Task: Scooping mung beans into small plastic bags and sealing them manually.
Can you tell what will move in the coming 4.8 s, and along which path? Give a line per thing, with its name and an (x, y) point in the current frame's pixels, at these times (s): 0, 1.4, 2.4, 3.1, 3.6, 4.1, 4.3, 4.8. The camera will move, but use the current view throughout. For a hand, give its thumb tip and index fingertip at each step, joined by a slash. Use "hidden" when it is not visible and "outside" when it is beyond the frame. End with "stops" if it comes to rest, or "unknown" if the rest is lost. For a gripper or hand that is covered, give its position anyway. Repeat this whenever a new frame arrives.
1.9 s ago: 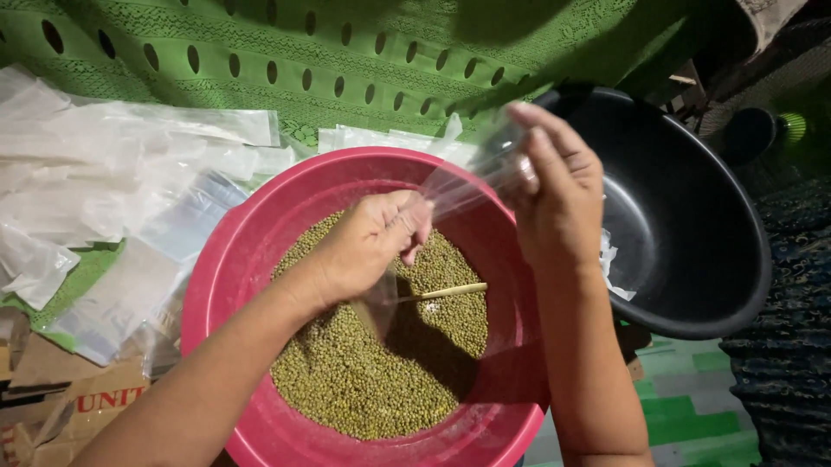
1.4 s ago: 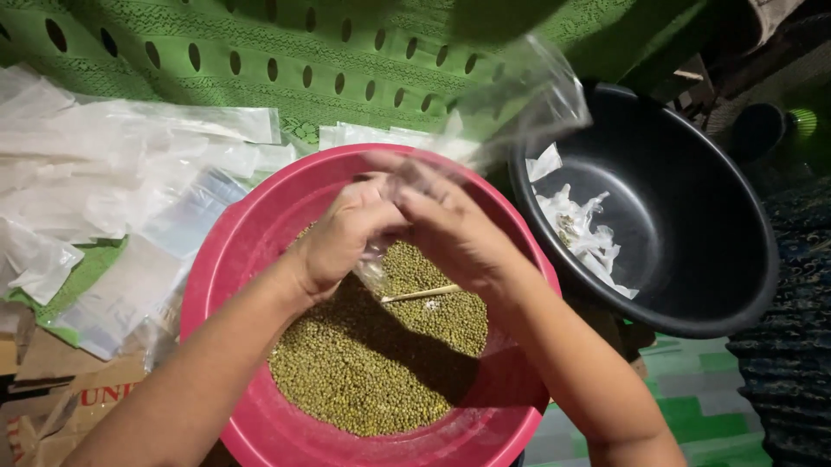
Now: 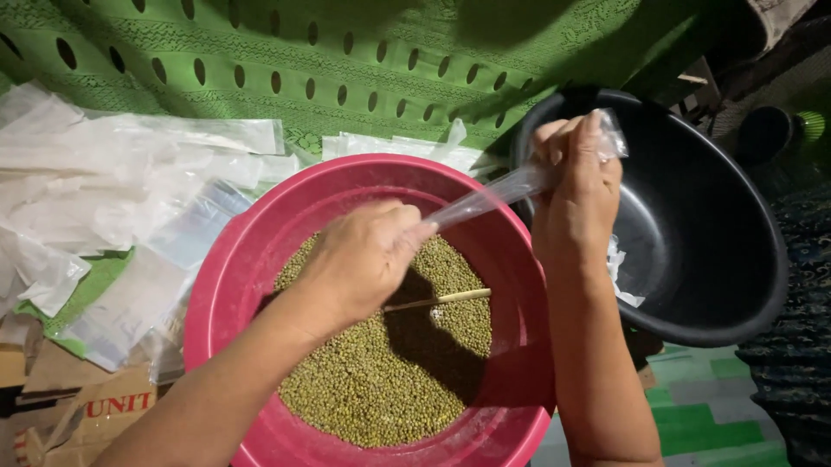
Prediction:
small clear plastic bag: (454, 211) (389, 260) (385, 229) (388, 197) (399, 202) (404, 190) (409, 186) (451, 195)
left hand: (425, 229)/(407, 256) (387, 216)/(403, 210) (401, 235)/(398, 230) (393, 194)/(396, 192) (395, 204)/(400, 195) (409, 206)/(415, 201) (409, 204)/(415, 188) (408, 205)/(415, 186)
right hand: (598, 118)/(567, 168) (382, 261)/(383, 266) (398, 210)/(405, 211) (456, 185)/(459, 129) (402, 225)/(400, 209) (421, 201)/(424, 197) (425, 204)/(419, 182) (523, 181)/(508, 167)

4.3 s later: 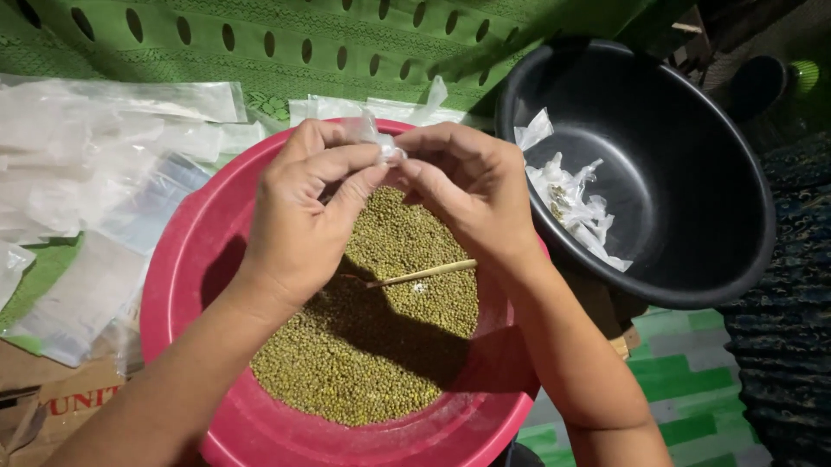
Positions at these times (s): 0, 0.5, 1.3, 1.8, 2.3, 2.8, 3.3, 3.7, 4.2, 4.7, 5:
small clear plastic bag: (380, 150) (428, 159) hidden hidden hidden hidden hidden hidden hidden hidden hidden
small clear plastic bag: hidden hidden hidden hidden (159, 161) (154, 149) (223, 143) (395, 161) (372, 250) (414, 233) (389, 223)
left hand: (382, 171)/(388, 152) (381, 172)/(388, 151) (179, 126)/(179, 119) (211, 206)/(207, 207) (167, 133)/(148, 121) (183, 93)/(168, 64) (263, 113)/(232, 88) (411, 188)/(418, 136) (426, 165)/(396, 185) (416, 179)/(409, 168) (384, 136)/(389, 177)
right hand: (398, 170)/(391, 146) (507, 141)/(490, 125) (409, 194)/(413, 162) (403, 196)/(406, 169) (407, 199)/(409, 168) (398, 203)/(392, 172) (393, 201)/(388, 168) (419, 169)/(421, 168) (410, 189)/(415, 168) (414, 153)/(421, 169) (420, 138)/(435, 178)

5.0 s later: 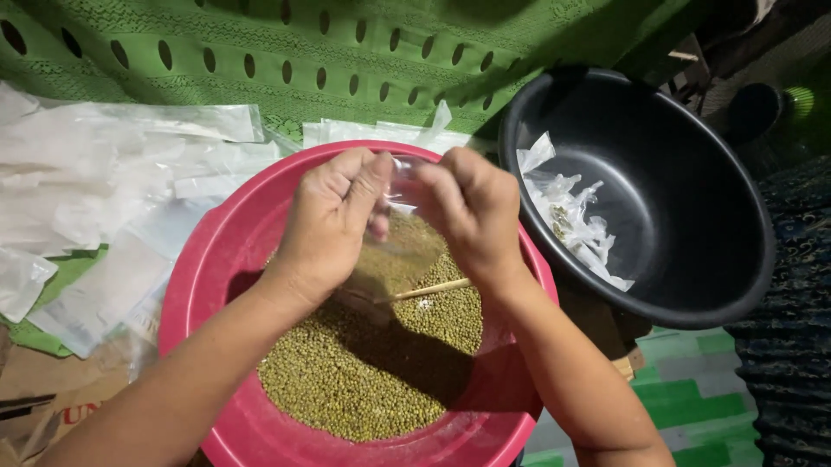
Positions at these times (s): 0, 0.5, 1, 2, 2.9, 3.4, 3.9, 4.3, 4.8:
small clear plastic bag: (396, 240) (416, 288) (382, 311) (411, 293) (407, 302) (375, 274) (392, 213) (390, 192) (380, 190)
left hand: (392, 160)/(397, 197) (406, 168)/(413, 214) (418, 181)/(414, 222) (393, 194)/(414, 227) (395, 175)/(400, 222) (388, 189)/(398, 195) (400, 200)/(402, 193) (400, 197)/(377, 179) (390, 190)/(369, 181)
right hand: (426, 161)/(440, 198) (397, 199)/(428, 211) (397, 220)/(421, 233) (390, 216)/(411, 227) (375, 231)/(409, 243) (448, 148)/(455, 186) (460, 147)/(444, 170) (406, 215)/(413, 192) (392, 197)/(391, 175)

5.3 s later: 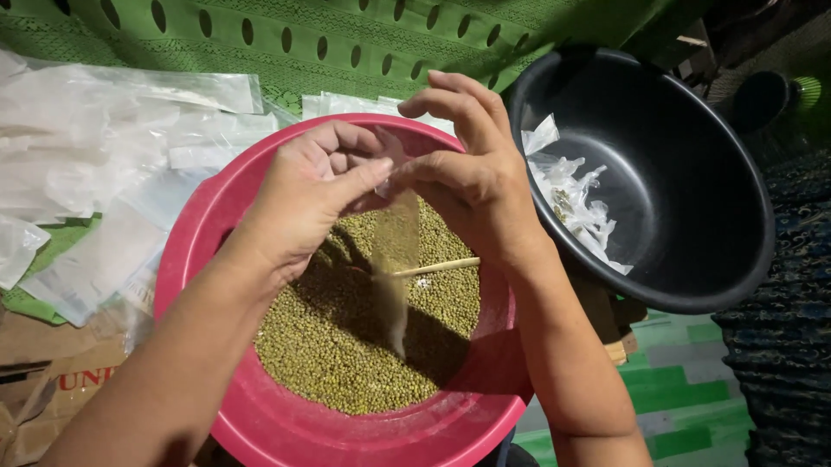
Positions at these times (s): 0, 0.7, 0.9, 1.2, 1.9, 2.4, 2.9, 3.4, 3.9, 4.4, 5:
small clear plastic bag: (395, 246) (371, 204) (367, 199) (374, 174) (378, 178) (376, 191) (375, 184) (376, 184) (371, 187) (367, 223) (373, 223)
long-handled gold spoon: (417, 270) (417, 270) (417, 270) (417, 270) (417, 270) (417, 270) (417, 270) (415, 271) (426, 241) (448, 217) (459, 221)
left hand: (384, 178)/(385, 158) (386, 158)/(365, 130) (375, 149)/(352, 121) (375, 155)/(354, 114) (371, 161)/(364, 160) (374, 158)/(368, 140) (378, 195)/(371, 169) (381, 201)/(388, 180) (365, 177)/(366, 169) (356, 230)/(363, 224) (350, 233)/(360, 236)
right hand: (391, 176)/(399, 174) (396, 164)/(396, 160) (403, 160)/(407, 167) (405, 161)/(405, 167) (414, 156)/(432, 158) (400, 161)/(404, 159) (406, 179)/(405, 168) (464, 254)/(471, 261) (446, 232)/(461, 231) (486, 169)/(477, 179) (508, 176)/(497, 178)

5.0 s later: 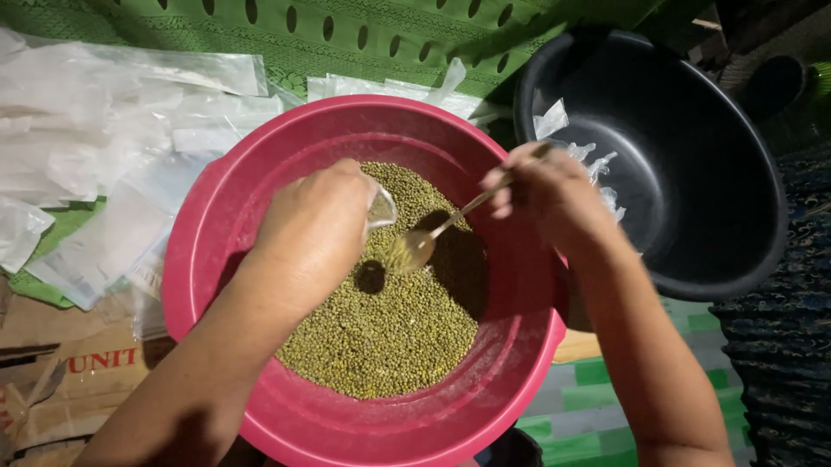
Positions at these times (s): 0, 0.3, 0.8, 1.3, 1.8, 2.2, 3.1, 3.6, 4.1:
small clear plastic bag: (377, 211) (378, 213) (382, 212) (377, 219) (397, 205) (397, 198) (396, 205) (393, 171) (440, 147)
long-handled gold spoon: (465, 210) (522, 153) (449, 232) (506, 170) (440, 211) (425, 215) stops
left hand: (354, 221)/(363, 224) (359, 226)/(364, 225) (362, 220)/(366, 225) (355, 229)/(364, 239) (383, 182)/(401, 161) (378, 119)/(363, 75) (339, 130)/(400, 106) (446, 218)/(438, 151) (423, 180)/(416, 209)
right hand: (515, 164)/(505, 166) (603, 111)/(587, 111) (483, 191)/(473, 199) (593, 135)/(580, 142) (483, 174)/(487, 127) (426, 152)/(436, 155) (446, 177)/(443, 163) (412, 139)/(415, 141) (531, 64)/(539, 50)

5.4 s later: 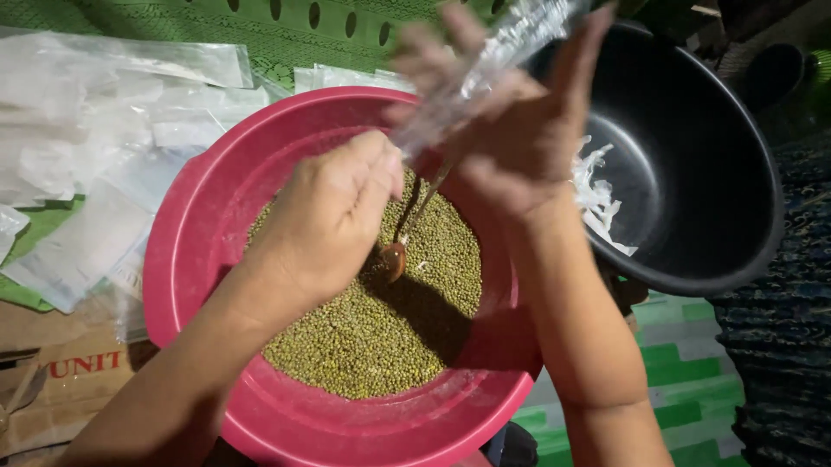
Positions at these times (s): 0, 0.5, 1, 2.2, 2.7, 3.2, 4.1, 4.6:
small clear plastic bag: (441, 110) (449, 135) (369, 156) (344, 171) (376, 158) (344, 138) (353, 129) (377, 132)
left hand: (392, 167)/(391, 202) (394, 179)/(387, 220) (354, 140)/(343, 159) (365, 152)/(350, 154) (411, 180)/(379, 136) (358, 124)/(360, 132) (359, 103)/(341, 115) (397, 147)/(394, 148)
right hand: (605, 33)/(481, 48) (569, 8)/(524, 74) (406, 164)/(411, 156) (375, 149)/(397, 149) (418, 101)/(400, 103) (372, 141)/(360, 106) (355, 154)/(359, 143) (394, 124)/(398, 125)

